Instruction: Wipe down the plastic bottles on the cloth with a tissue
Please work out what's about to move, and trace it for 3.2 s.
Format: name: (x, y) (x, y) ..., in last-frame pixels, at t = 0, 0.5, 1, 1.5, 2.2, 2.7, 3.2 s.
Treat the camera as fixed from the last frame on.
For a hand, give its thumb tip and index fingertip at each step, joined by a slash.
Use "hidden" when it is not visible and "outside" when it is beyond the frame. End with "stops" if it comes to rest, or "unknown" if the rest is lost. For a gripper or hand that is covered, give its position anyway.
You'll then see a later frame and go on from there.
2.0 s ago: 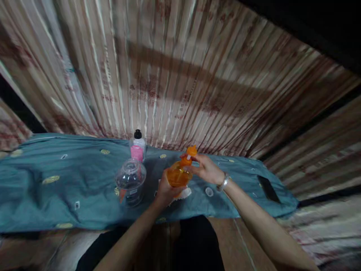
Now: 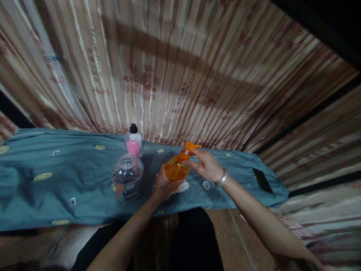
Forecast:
right hand: (176, 164)/(177, 160) (174, 165)/(174, 157) (172, 165)/(173, 156) (172, 160)/(176, 153) (172, 163)/(172, 157) (171, 160)/(172, 154) (183, 161)/(181, 153)

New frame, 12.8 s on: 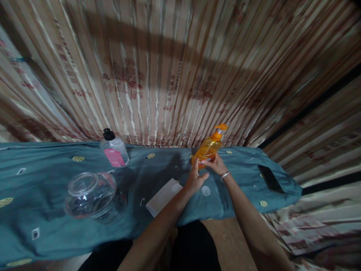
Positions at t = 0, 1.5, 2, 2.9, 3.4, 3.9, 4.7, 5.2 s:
small clear bottle with pink label: (115, 152) (115, 152) (115, 152) (172, 173) (161, 180) (165, 180) stops
black bottle cap: (108, 135) (108, 135) (108, 135) (180, 149) (166, 158) (172, 164) stops
left hand: (208, 167)/(203, 159) (155, 221)/(154, 211) (166, 214)/(165, 207) (161, 188)/(155, 178) (166, 186)/(159, 176) (164, 185)/(159, 178) stops
right hand: (197, 159)/(204, 151) (159, 189)/(152, 180) (112, 161)/(126, 138) (166, 171)/(180, 166) (152, 185)/(165, 172) (160, 163)/(166, 161) (162, 168)/(169, 160) (162, 169)/(168, 159)

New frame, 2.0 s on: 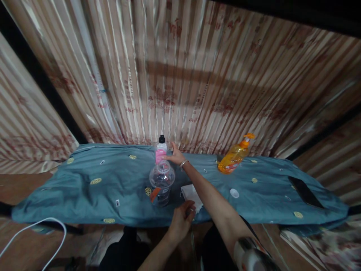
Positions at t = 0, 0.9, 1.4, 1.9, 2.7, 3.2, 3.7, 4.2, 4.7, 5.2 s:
small clear bottle with pink label: (161, 154) (207, 170) (195, 178) (195, 181) stops
black bottle cap: (162, 139) (217, 150) (201, 158) (211, 161) stops
white tissue: (192, 196) (196, 192) (208, 191) stops
left hand: (198, 210)/(195, 204) (190, 187)/(185, 179) (196, 185)/(188, 177) (193, 185)/(188, 179) stops
right hand: (156, 160)/(164, 143) (202, 168)/(211, 166) (193, 178)/(198, 171) (197, 162)/(199, 162) (200, 165)/(202, 161) (200, 166)/(202, 160) (204, 163)/(203, 160) stops

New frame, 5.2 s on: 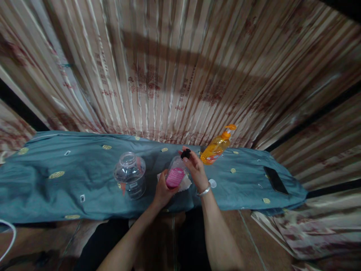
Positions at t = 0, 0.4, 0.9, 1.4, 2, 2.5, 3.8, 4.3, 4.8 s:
small clear bottle with pink label: (176, 173) (176, 173) (178, 173) (177, 173) (176, 173) (176, 173) (177, 170) (183, 163) (177, 169)
black bottle cap: (186, 154) (186, 154) (187, 154) (186, 153) (187, 154) (188, 153) hidden hidden (190, 174)
left hand: (174, 177)/(170, 171) (175, 177)/(170, 171) (175, 178)/(170, 171) (175, 177)/(170, 171) (174, 177)/(169, 171) (174, 177)/(169, 171) (176, 179)/(171, 169) (179, 200)/(179, 180) (146, 223)/(147, 204)
right hand: (180, 157)/(182, 151) (180, 156)/(182, 152) (182, 156)/(184, 153) (181, 156)/(184, 153) (182, 157)/(182, 151) (184, 156)/(185, 152) (168, 179)/(177, 176) (172, 169)/(179, 165) (165, 176)/(175, 172)

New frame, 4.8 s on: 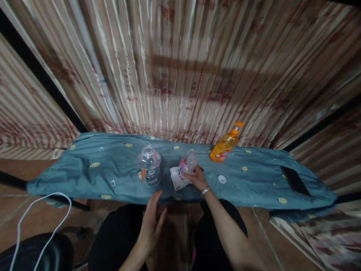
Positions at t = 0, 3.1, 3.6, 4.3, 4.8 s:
left hand: (162, 208)/(162, 193) (132, 179)/(134, 170) unknown

